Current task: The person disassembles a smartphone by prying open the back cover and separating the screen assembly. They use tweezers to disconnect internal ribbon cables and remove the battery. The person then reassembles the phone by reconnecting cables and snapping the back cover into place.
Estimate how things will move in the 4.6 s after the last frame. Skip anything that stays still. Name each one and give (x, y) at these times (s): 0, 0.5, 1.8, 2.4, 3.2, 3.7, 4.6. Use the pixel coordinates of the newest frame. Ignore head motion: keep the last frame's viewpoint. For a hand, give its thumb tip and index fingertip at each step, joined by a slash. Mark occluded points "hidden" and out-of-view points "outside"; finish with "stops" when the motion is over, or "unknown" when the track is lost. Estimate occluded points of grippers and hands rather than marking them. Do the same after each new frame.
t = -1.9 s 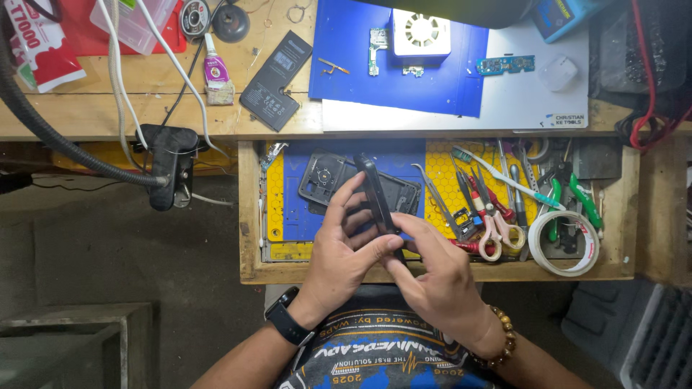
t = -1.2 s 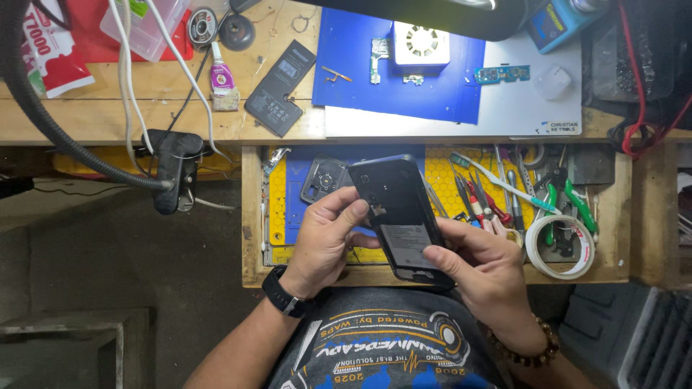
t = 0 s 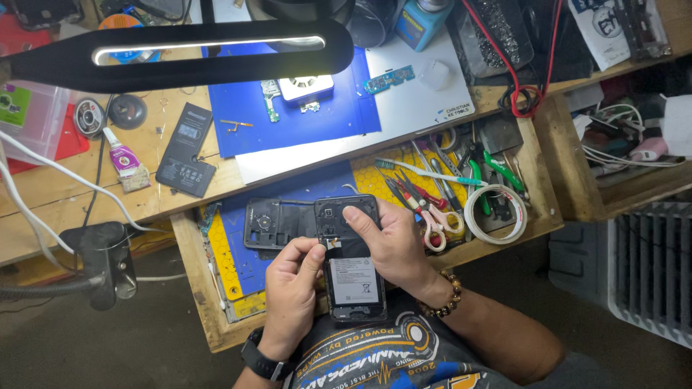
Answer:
smartphone body with screen and battery: (351, 259) (356, 253) (323, 250) (329, 263) (326, 262) (329, 258) (327, 264)
black plastic phone midframe: (350, 255) (355, 249) (319, 248) (330, 261) (326, 260) (330, 257) (328, 262)
left hand: (323, 248)/(327, 247) (326, 255)/(335, 251) (271, 250)/(297, 258) (278, 247)/(286, 225) (289, 244)/(277, 212) (295, 245)/(280, 209) (300, 251)/(284, 209)
right hand: (349, 212)/(338, 210) (356, 207)/(343, 206) (342, 292)/(325, 217) (344, 284)/(308, 237) (338, 282)/(308, 234) (344, 279)/(311, 233) (337, 287)/(307, 233)

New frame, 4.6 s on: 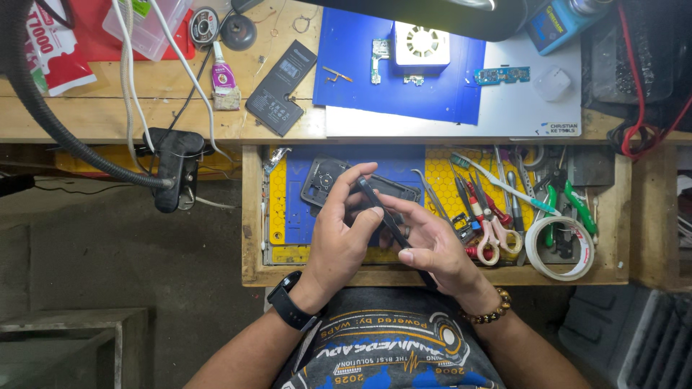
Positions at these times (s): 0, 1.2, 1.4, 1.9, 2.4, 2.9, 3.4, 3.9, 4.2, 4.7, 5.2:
left hand: (376, 210)/(372, 166) (373, 213)/(373, 168) (373, 216)/(373, 168) (372, 214)/(372, 170) (373, 218)/(371, 170) (378, 221)/(370, 164) (388, 231)/(367, 159) stops

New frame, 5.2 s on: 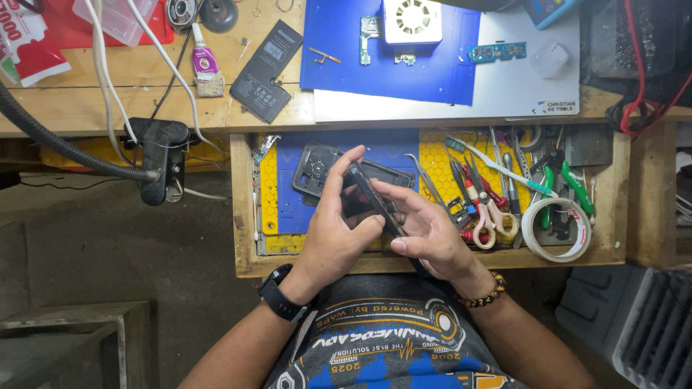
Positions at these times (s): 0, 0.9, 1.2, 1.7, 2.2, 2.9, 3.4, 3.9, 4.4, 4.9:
smartphone body with screen and battery: (387, 219) (401, 204) (410, 199) (393, 189) (390, 207) (410, 191) (393, 190) (393, 193) (392, 204) (395, 206)
black plastic phone midframe: (389, 218) hidden hidden (391, 184) (392, 202) (414, 188) (396, 187) (396, 189) (395, 201) (396, 202)
left hand: (379, 220)/(359, 150) (369, 209)/(354, 146) (370, 208)/(356, 153) (378, 219)/(376, 179) (377, 218)/(378, 175) (387, 250)/(391, 212) (381, 249)/(384, 214) (373, 251)/(378, 217) (384, 248)/(368, 185) (411, 223)/(388, 142)
right hand: (394, 245)/(374, 185) (429, 221)/(378, 191) (436, 216)/(385, 181) (378, 244)/(420, 156) (409, 203)/(400, 176) (421, 192)/(428, 162) (413, 199)/(413, 163) (441, 189)/(430, 149) (443, 192)/(431, 164) (422, 193)/(424, 151)

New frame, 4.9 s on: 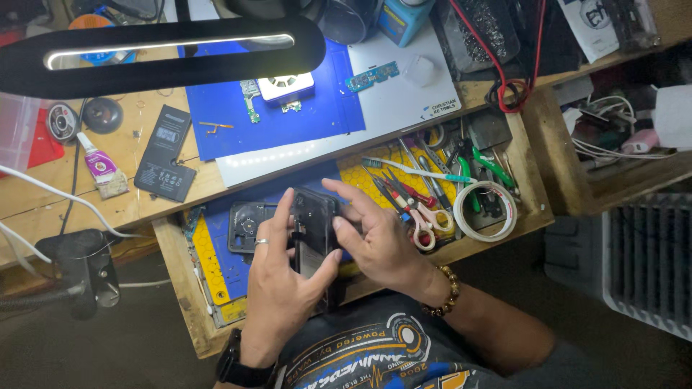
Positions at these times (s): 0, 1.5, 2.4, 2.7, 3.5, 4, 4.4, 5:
smartphone body with screen and battery: (317, 244) (318, 245) (350, 277) (354, 277) (363, 272) (367, 276) (365, 281) (366, 285)
left hand: (337, 255)/(287, 190) (246, 235)/(259, 217) (282, 271)/(300, 260) (288, 276)/(304, 264) (301, 278)/(322, 261) (310, 283)/(333, 261) (318, 280)/(336, 256) (326, 280)/(342, 257)
right hand: (339, 223)/(330, 183) (350, 263)/(327, 231) (384, 285)/(352, 250) (389, 284)/(357, 252) (404, 273)/(366, 247) (409, 275)/(369, 253) (408, 278)/(366, 257) (408, 282)/(367, 262)

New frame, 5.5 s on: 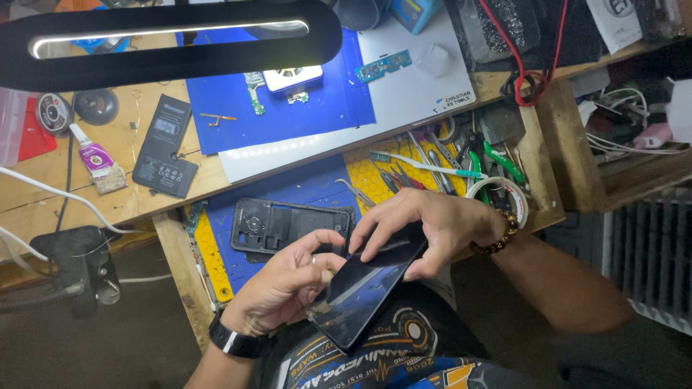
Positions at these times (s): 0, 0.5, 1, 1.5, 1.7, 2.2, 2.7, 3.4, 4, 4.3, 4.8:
smartphone body with screen and battery: (364, 287) (360, 289) (333, 244) (324, 212) (318, 218) (312, 224) (311, 222) (314, 226) (301, 232) stops
black plastic phone midframe: hidden hidden (330, 247) (319, 217) (314, 223) (295, 246) (291, 258) (283, 262) (291, 262) stops
left hand: (328, 271)/(339, 240) (335, 264)/(345, 241) (267, 232)/(305, 219) (303, 249)/(269, 205) (321, 253)/(245, 199) (312, 257)/(240, 196) (307, 268)/(241, 199) (295, 271)/(236, 202) (312, 279)/(245, 205) (316, 282)/(250, 204) (315, 285)/(250, 203)
right hand: (411, 281)/(368, 259) (406, 283)/(362, 262) (364, 239)/(339, 228) (351, 212)/(326, 216) (347, 221)/(326, 211) (345, 235)/(326, 219) (347, 222)/(320, 221) (344, 223)/(325, 215) (310, 242)/(304, 211) (311, 244)/(287, 220) (313, 241)/(290, 219)

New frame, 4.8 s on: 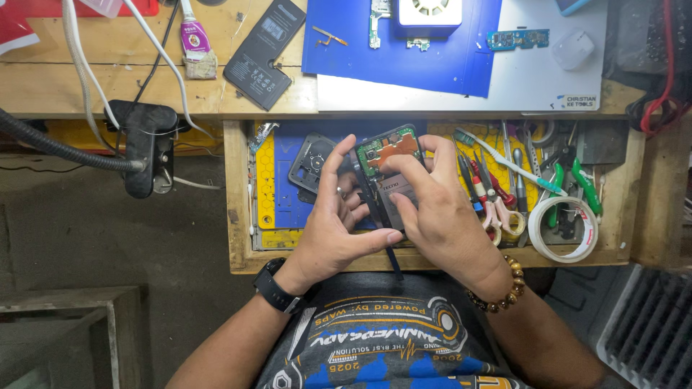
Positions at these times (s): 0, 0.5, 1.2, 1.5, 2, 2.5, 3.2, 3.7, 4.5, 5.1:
smartphone body with screen and battery: (396, 186) (396, 185) (398, 192) (399, 193) (416, 182) (423, 179) (429, 176) (414, 184) (411, 187) (405, 192)
black plastic phone midframe: (374, 209) (375, 210) (360, 221) (359, 220) (349, 212) (331, 205) (339, 208) (327, 209) (328, 215) (339, 220)
left hand: (397, 238)/(351, 136) (397, 238)/(351, 137) (375, 244)/(339, 142) (372, 247)/(337, 142) (363, 231)/(321, 138) (341, 214)/(306, 135) (356, 224)/(309, 140) (345, 239)/(294, 145) (333, 243)/(286, 160) (331, 239)/(293, 179)
right hand: (397, 197)/(388, 166) (399, 194)/(395, 163) (385, 226)/(392, 153) (394, 219)/(390, 154) (415, 192)/(402, 146) (424, 183)/(400, 143) (432, 178)/(396, 148) (418, 193)/(394, 150) (411, 198)/(387, 152) (408, 205)/(385, 154)

